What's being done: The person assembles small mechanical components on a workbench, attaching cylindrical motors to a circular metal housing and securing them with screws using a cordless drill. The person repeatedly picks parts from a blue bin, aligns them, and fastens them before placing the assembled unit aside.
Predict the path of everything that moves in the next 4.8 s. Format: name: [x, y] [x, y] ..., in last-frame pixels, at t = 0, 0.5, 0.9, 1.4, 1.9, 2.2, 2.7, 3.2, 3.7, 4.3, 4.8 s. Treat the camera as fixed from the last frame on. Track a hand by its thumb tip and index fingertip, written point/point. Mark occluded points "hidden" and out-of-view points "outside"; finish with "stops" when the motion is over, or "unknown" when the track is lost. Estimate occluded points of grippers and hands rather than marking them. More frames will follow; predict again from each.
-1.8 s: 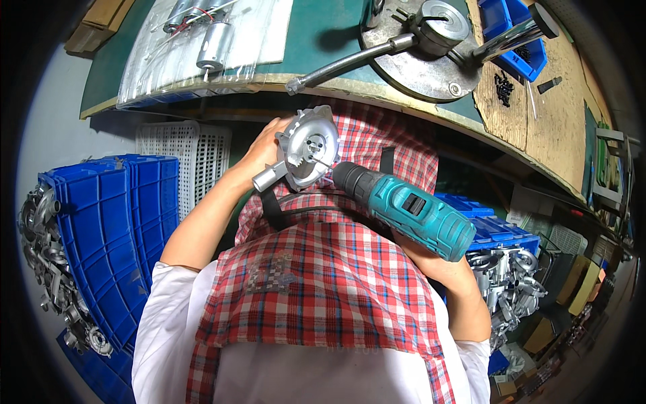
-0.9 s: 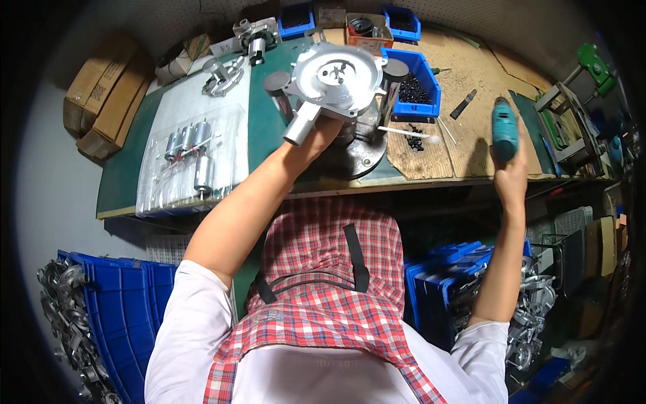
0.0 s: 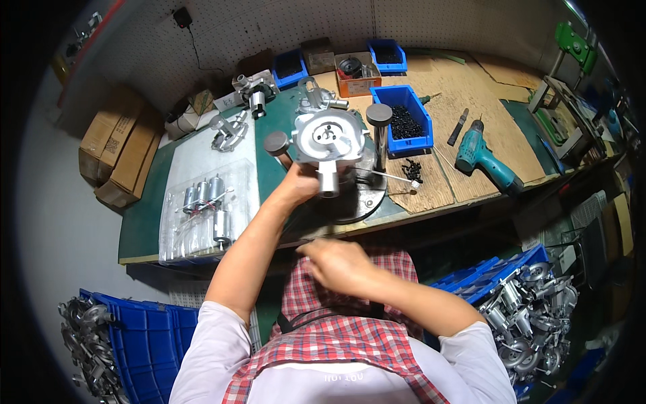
round metal housing with attached motor: [328, 140] [335, 137] [336, 137] [341, 139] [342, 139] [326, 141] stops
teal cordless drill: [480, 156] [480, 156] [480, 156] [480, 156] [481, 154] [508, 130] [366, 16] [346, 20] [328, 32] [319, 44] [316, 35]
steel fixture lever: hidden hidden [320, 232] [388, 219] [393, 200] stops
left hand: [341, 171]/[338, 151] [360, 159]/[349, 141] [360, 158]/[349, 140] [360, 162]/[352, 143] [334, 184]/[316, 163] [290, 173]/[277, 153] [384, 81]/[362, 34] [369, 71]/[335, 39] [357, 65]/[330, 28] [347, 60]/[333, 37] [350, 57]/[315, 35]
right hand: [311, 259]/[309, 245] [287, 259]/[284, 257] [298, 262]/[297, 259] [421, 216]/[415, 208] [490, 172]/[496, 146] [491, 141]/[496, 130] [391, 63]/[400, 33] [374, 51]/[364, 16] [373, 31]/outside [373, 26]/outside [359, 25]/outside

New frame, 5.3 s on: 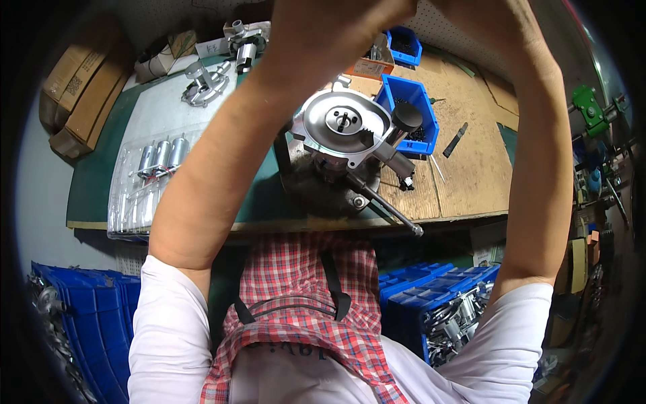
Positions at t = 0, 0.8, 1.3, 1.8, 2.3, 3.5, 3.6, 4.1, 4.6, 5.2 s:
teal cordless drill: [398, 11] [415, 21] [417, 23] [411, 20] [416, 26] [411, 23] [406, 25] [407, 28] [400, 29] outside
left hand: [412, 3]/outside [428, 60]/[408, 10] [430, 61]/[409, 6] [416, 67]/[415, 38] [432, 64]/[421, 15] [421, 71]/[407, 8] [415, 66]/[399, 10] [417, 71]/[407, 31] [415, 67]/[403, 23] [415, 33]/outside

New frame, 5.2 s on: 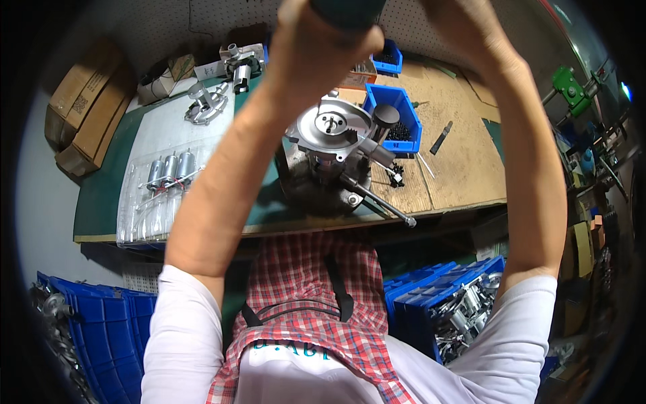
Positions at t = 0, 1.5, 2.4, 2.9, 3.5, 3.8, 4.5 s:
round metal housing with attached motor: [332, 131] [332, 131] [327, 132] [354, 152] [505, 303] [491, 309] hidden
teal cordless drill: [348, 12] [465, 162] stops
left hand: [376, 45]/[356, 10] [312, 197]/[304, 176] [357, 179]/[350, 161] [349, 169]/[345, 156] [355, 312]/[370, 280] [359, 286]/[371, 259] [192, 95]/[174, 84]
right hand: outside [396, 151]/[378, 173] [336, 166]/[320, 191] [312, 235]/[334, 228] [476, 305]/[492, 300] [476, 316]/[490, 317] [445, 271]/[443, 263]

